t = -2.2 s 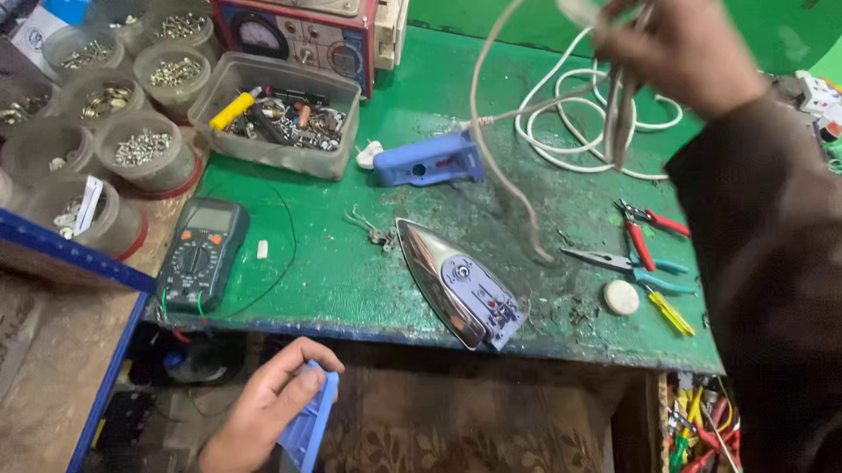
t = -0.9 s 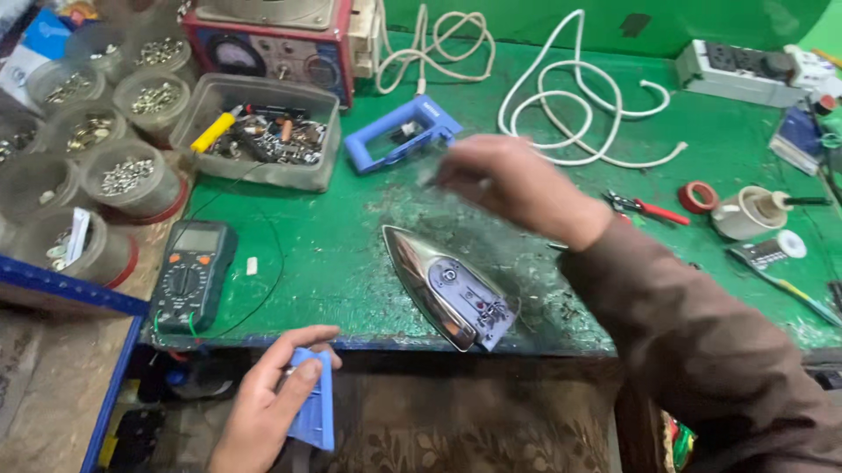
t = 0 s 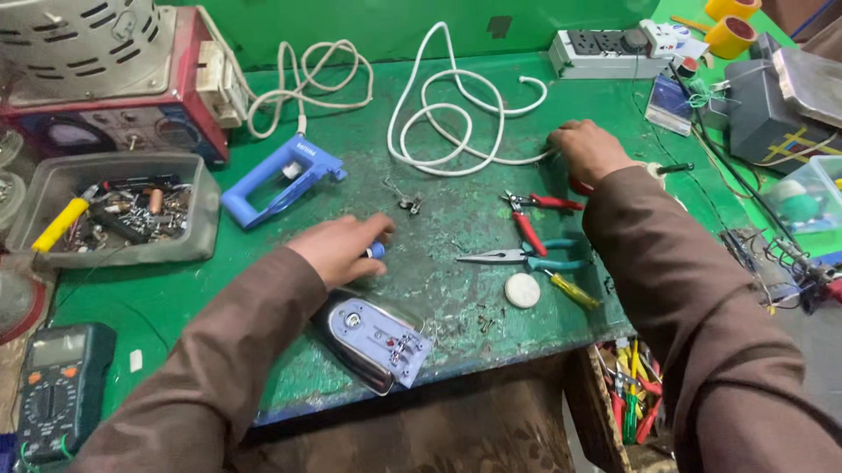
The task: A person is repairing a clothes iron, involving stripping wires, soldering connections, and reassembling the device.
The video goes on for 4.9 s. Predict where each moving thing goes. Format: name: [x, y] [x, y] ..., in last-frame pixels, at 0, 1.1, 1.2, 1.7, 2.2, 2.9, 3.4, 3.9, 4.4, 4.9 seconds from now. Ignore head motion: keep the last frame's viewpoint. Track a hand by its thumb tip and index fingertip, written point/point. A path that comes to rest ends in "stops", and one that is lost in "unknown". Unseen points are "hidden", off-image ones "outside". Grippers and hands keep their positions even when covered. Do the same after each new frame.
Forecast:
blue plastic rear cover: [374, 251] [358, 229] [340, 218] [291, 328] [271, 346] [222, 378] [222, 378] [267, 343] [272, 416] [297, 434]
white new power cord: [454, 118] [454, 84] [440, 83] [396, 146] [370, 172] [359, 203] [353, 213] [368, 191] [333, 213] [323, 228]
left hand: [378, 271]/[386, 235] [363, 238]/[364, 220] [349, 227]/[352, 205] [289, 327]/[304, 289] [282, 354]/[283, 324] [377, 467]/[372, 464] [373, 440]/[371, 428] [286, 351]/[280, 320] [258, 428]/[262, 380] [285, 444]/[287, 395]
right hand: [567, 149]/[551, 146] outside outside [375, 335]/[359, 312] [351, 381]/[337, 367] [398, 472]/[379, 456] [390, 448]/[389, 428] [432, 414]/[409, 398] [372, 429]/[354, 415] [342, 440]/[328, 425]

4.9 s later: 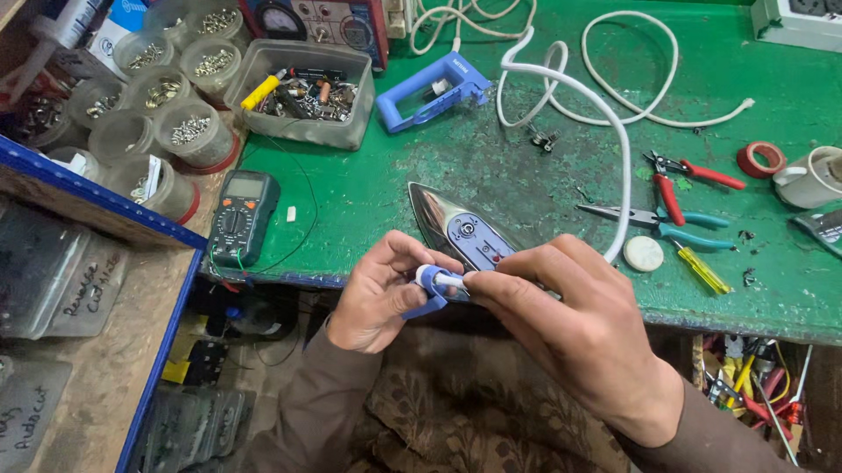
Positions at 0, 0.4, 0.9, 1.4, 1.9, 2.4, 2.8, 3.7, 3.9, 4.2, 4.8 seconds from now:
blue plastic rear cover: [432, 289] [438, 291] [426, 294] [439, 320] [465, 292] [528, 200] [451, 152] [428, 189] stops
white new power cord: [553, 76] [554, 79] [531, 95] [528, 104] [505, 113] [527, 110] [519, 106] [512, 119] [512, 125] stops
left hand: [423, 292]/[423, 262] [434, 302]/[429, 268] [443, 313]/[434, 278] [464, 328]/[458, 300] [446, 280]/[440, 273] [394, 293]/[389, 292] [440, 326]/[427, 313] [509, 170]/[530, 169] [511, 172]/[530, 176] [513, 178]/[529, 186] [495, 240]/[502, 234]
right hand: [482, 293]/[473, 277] [492, 300]/[472, 278] [479, 321]/[483, 298] [502, 323]/[503, 303] [476, 322]/[492, 231] [499, 198]/[503, 162] [443, 164]/[444, 120] [491, 210]/[477, 226] [501, 206]/[486, 222] [490, 207]/[479, 227] [501, 252]/[494, 248]

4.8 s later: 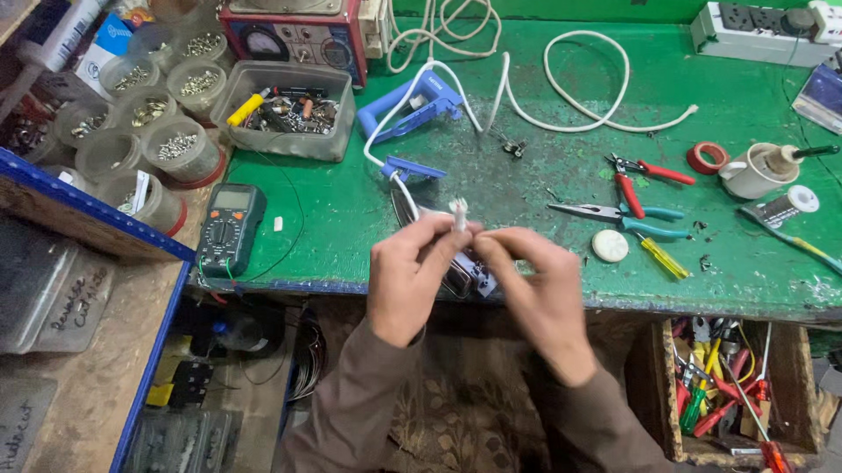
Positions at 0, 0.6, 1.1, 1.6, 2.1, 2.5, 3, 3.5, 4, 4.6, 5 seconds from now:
left hand: [470, 231]/[476, 226] [470, 271]/[480, 268] [466, 278]/[466, 266] [443, 271]/[450, 268] [479, 282]/[469, 254] [482, 283]/[485, 270] [483, 292]/[475, 272] [467, 287]/[468, 278] [465, 284]/[464, 274] stops
right hand: [476, 243]/[470, 240] [481, 269]/[479, 257] [474, 277]/[469, 243] [463, 281]/[459, 256] [495, 278]/[505, 260] [503, 308]/[503, 288] [493, 280]/[490, 261] [489, 281]/[481, 277] [478, 268]/[474, 253] [488, 267]/[483, 255] [489, 284]/[488, 267]

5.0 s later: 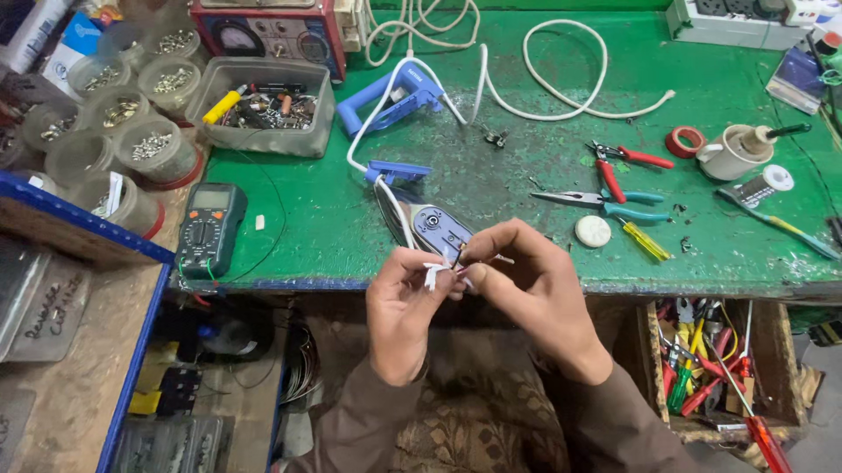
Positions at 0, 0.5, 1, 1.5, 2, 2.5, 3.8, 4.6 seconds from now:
red-handled wire cutters: [613, 162] [613, 162] [613, 162] [613, 162] [613, 162] [613, 162] [604, 190] [470, 270]
left hand: [450, 272]/[442, 264] [463, 284]/[457, 275] [454, 279]/[457, 269] [447, 281]/[431, 252] [471, 313]/[456, 225] [472, 297]/[476, 308] [434, 266]/[433, 266] [448, 270]/[453, 268]
right hand: [472, 271]/[470, 255] [467, 280]/[470, 269] [476, 280]/[476, 264] [475, 329]/[468, 313] [466, 315]/[452, 296] [487, 300]/[485, 299] [598, 203]/[595, 170] [490, 304]/[486, 273]

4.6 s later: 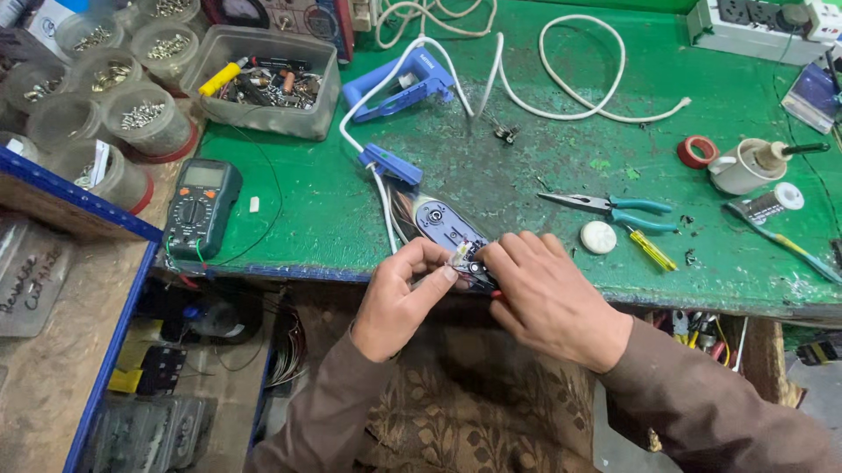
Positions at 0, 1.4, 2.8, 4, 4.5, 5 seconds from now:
white new power cord: [472, 113] [464, 115] [466, 117] [477, 110] [480, 109] [450, 115]
red-handled wire cutters: [479, 271] [465, 286] [463, 296] [533, 224] [629, 143] [604, 156]
left hand: [457, 270]/[462, 268] [432, 283]/[438, 287] [442, 299]/[442, 297] [408, 283]/[421, 285] [400, 271]/[411, 247] [353, 260]/[334, 259]
right hand: [496, 307]/[494, 274] [488, 314]/[481, 299] [488, 328]/[480, 308] [566, 263]/[528, 208] [629, 194]/[640, 178] [629, 222]/[637, 201]

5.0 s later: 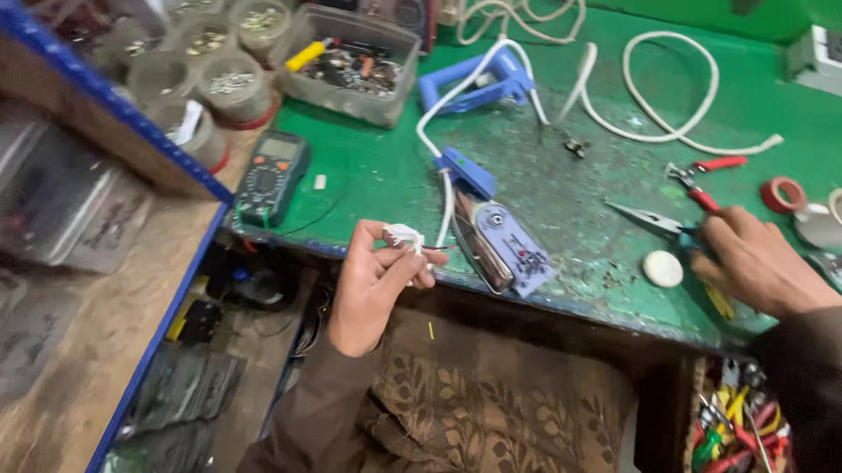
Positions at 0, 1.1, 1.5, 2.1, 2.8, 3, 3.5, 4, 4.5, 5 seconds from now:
white new power cord: [546, 122] [550, 124] [552, 126] [546, 127] [546, 132] [545, 133] [548, 133] [557, 131] [561, 130] [554, 134]
teal-handled long-nose pliers: [684, 233] [508, 288] [533, 259] [503, 321] [457, 346] [463, 348] [475, 355] [488, 351] [495, 351] [489, 354]
left hand: [420, 253]/[400, 249] [456, 307]/[458, 298] [463, 310]/[466, 279] [401, 288]/[399, 279] [435, 314]/[441, 311] [448, 323]/[450, 321] [456, 331]/[456, 328] [466, 334]/[466, 330] [471, 340]/[471, 337] [468, 333]/[464, 331]
right hand: [697, 259]/[711, 238] [462, 317]/[472, 270] [477, 287]/[495, 250] [498, 326]/[523, 305] [446, 368]/[433, 345] [451, 364]/[436, 340] [448, 366]/[482, 384] [461, 357]/[461, 355] [465, 356]/[459, 355] [464, 353]/[456, 317]

